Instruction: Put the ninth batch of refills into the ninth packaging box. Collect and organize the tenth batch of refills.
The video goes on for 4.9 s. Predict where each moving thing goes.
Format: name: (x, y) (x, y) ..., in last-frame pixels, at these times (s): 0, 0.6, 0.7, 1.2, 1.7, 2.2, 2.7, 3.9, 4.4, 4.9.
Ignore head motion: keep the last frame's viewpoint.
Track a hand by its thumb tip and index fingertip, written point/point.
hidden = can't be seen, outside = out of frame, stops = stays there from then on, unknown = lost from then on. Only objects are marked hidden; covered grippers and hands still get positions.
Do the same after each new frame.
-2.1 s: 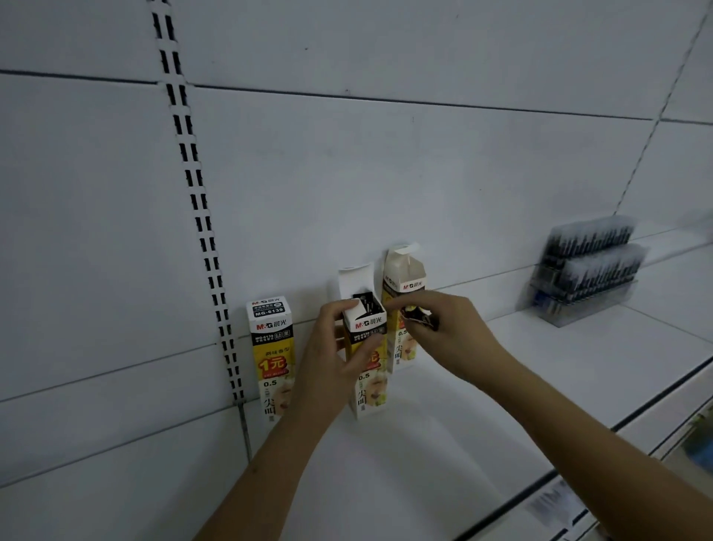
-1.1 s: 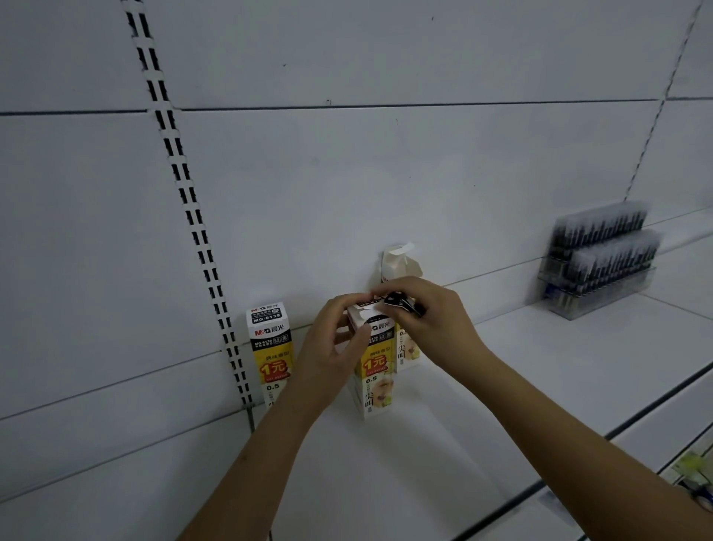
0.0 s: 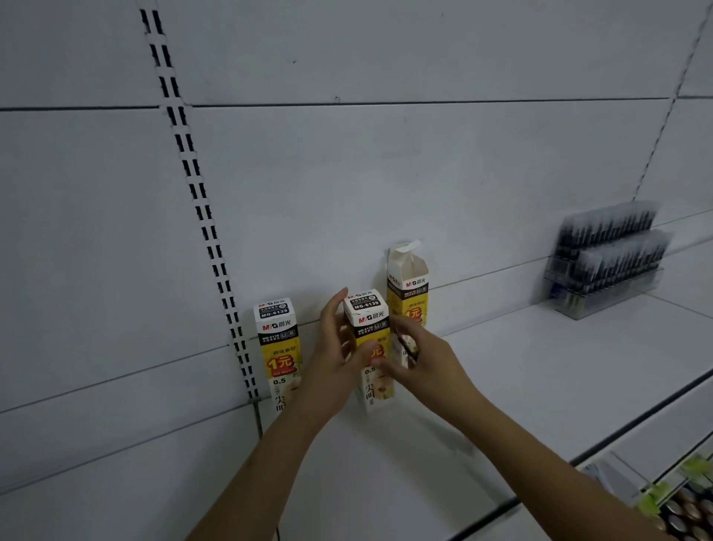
yellow and white refill box: (371, 348) (345, 348) (334, 349) (334, 339) (334, 339) hidden hidden hidden hidden hidden
single pen refill packet: (408, 349) (372, 357) (362, 355) (393, 322) (109, 436) outside outside hidden hidden hidden
left hand: (374, 341)/(350, 288) (312, 387)/(277, 360) (320, 388)/(293, 361) (297, 411)/(270, 387) (141, 510)/(169, 480) outside outside outside outside outside
right hand: (372, 357)/(380, 313) (346, 369)/(347, 342) (336, 367)/(334, 337) (366, 309)/(375, 306) (79, 444)/(70, 442) outside outside outside outside outside

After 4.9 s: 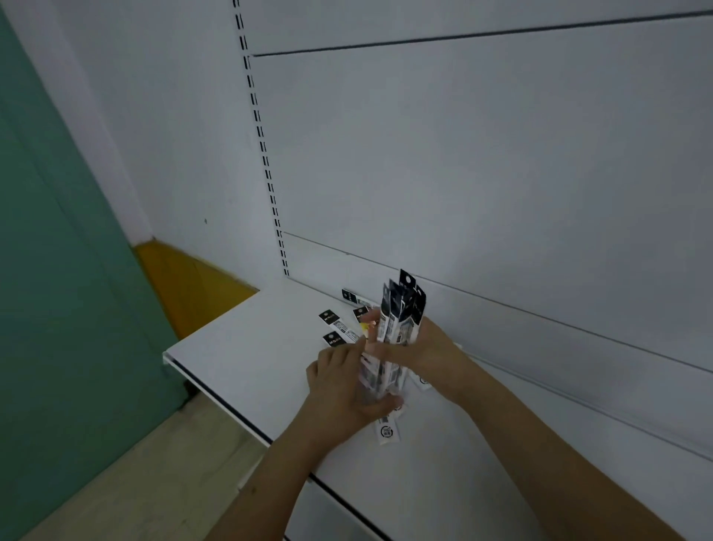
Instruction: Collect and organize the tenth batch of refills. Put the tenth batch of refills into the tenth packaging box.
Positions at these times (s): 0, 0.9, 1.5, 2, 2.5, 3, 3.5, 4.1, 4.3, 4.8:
bunch of pen refill packets: (396, 332) (411, 338) (411, 360) (414, 357) (432, 366) (453, 365) (459, 362) outside outside hidden
left hand: (403, 400)/(373, 337) (440, 327)/(441, 307) (446, 348)/(432, 336) (457, 337)/(450, 325) (461, 352)/(461, 360) (486, 370)/(467, 346) (470, 340)/(465, 329) outside outside unknown
right hand: (365, 347)/(365, 323) (393, 397)/(407, 332) (430, 402)/(423, 395) (406, 407)/(411, 383) (389, 422)/(417, 360) (436, 408)/(437, 406) (442, 386)/(448, 384) outside outside unknown

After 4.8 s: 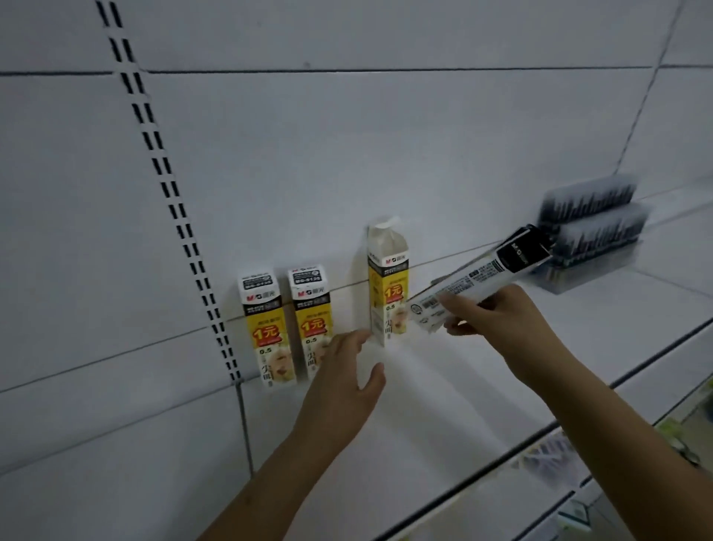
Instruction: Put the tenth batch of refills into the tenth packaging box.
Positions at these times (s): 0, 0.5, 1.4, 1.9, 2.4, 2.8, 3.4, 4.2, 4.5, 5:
yellow and white refill box: (389, 287) (393, 294) (406, 289) (413, 290) (422, 296) (422, 292) (419, 291) (401, 299) (402, 307) (402, 307)
bunch of pen refill packets: (479, 279) (461, 199) (453, 183) (465, 186) (453, 217) (436, 227) (436, 227) (436, 227) (436, 227) hidden
left hand: (382, 363)/(374, 329) (395, 261)/(379, 231) (416, 284)/(394, 252) (424, 287)/(407, 253) (436, 292)/(415, 254) (434, 293)/(414, 255) (443, 298)/(422, 258) (415, 312)/(391, 275) (400, 352)/(374, 315) (210, 492)/(205, 457)
right hand: (444, 296)/(436, 288) (417, 219)/(411, 218) (427, 230)/(415, 223) (445, 233)/(430, 226) (440, 268)/(426, 253) (440, 275)/(418, 248) (437, 286)/(425, 277) (419, 252)/(411, 233) (422, 226)/(420, 203) (80, 372)/(83, 325)

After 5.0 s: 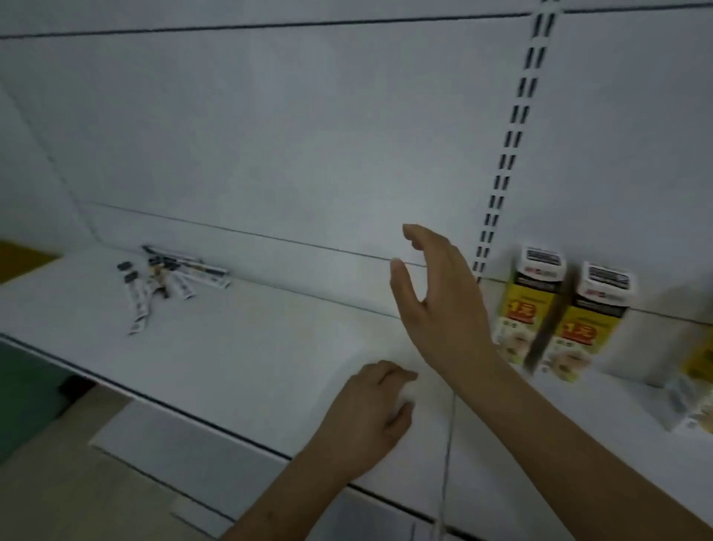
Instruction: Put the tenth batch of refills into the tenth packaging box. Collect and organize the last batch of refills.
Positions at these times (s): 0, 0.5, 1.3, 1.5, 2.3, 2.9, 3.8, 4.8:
bunch of pen refill packets: (167, 281) (167, 281) (148, 273) (145, 275) (135, 269) (127, 257) (105, 249) (92, 250)
left hand: (414, 399)/(417, 372) (133, 328)/(139, 314) (92, 296)/(102, 294) (89, 291)/(95, 290) (90, 264)/(86, 273) (102, 271)/(111, 261) (80, 257)/(95, 261) (83, 257)/(86, 258)
right hand: (395, 262)/(405, 230) (169, 273)/(183, 251) (140, 268)/(154, 267) (135, 272)/(143, 273) (105, 288)/(126, 288) (105, 260)/(99, 261) (143, 279)/(161, 284) (172, 265)/(176, 257)

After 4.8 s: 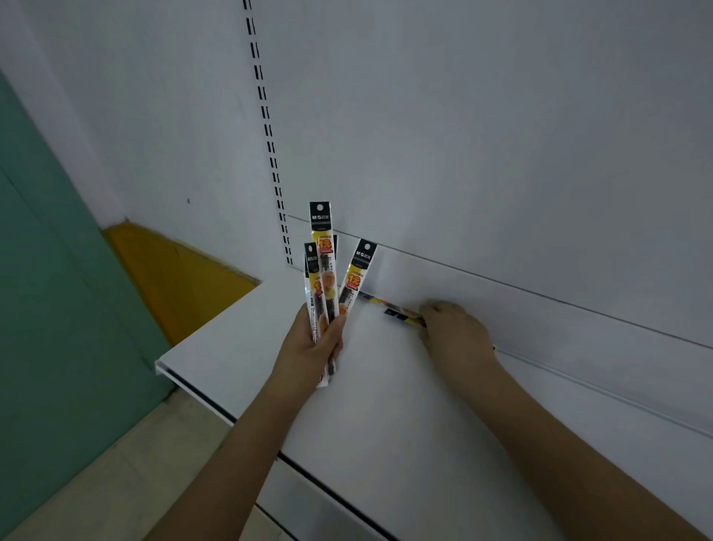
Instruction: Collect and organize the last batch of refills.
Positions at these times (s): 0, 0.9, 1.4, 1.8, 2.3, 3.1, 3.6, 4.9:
bunch of pen refill packets: (329, 292) (358, 300) (390, 287) (406, 288) (412, 309) (392, 309) (394, 304) (392, 315)
left hand: (340, 312)/(341, 313) (367, 335)/(362, 309) (395, 344)/(395, 318) (412, 349)/(399, 337) (415, 366)/(391, 307) (395, 347)/(400, 319) (375, 334)/(377, 322) (413, 368)/(401, 356)
right hand: (427, 325)/(423, 310) (378, 309)/(373, 305) (361, 298)/(377, 277) (379, 292)/(396, 265) (381, 309)/(386, 295) (386, 321)/(382, 307) (400, 305)/(401, 302) (363, 321)/(374, 311)

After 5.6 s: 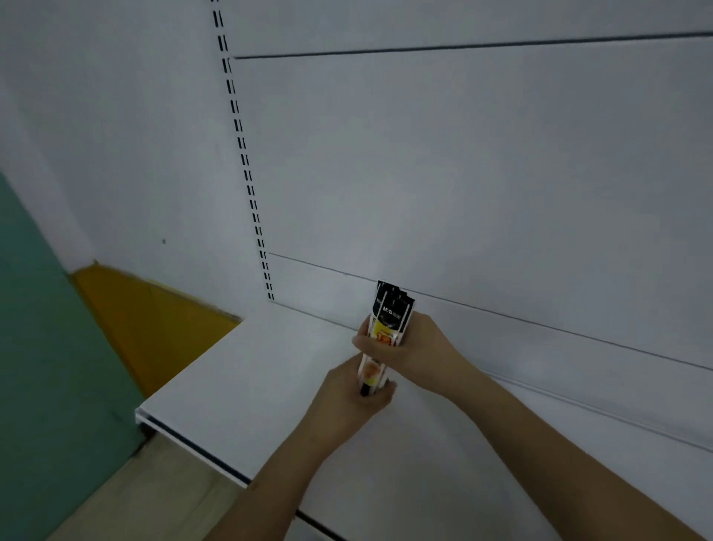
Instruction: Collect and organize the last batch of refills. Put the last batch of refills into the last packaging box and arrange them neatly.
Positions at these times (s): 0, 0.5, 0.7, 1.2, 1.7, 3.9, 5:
bunch of pen refill packets: (384, 337) (560, 373) outside hidden hidden hidden hidden
left hand: (394, 384)/(386, 378) (551, 445)/(537, 394) (672, 522)/(648, 446) outside outside unknown
right hand: (355, 338)/(362, 339) (529, 368)/(538, 382) outside unknown

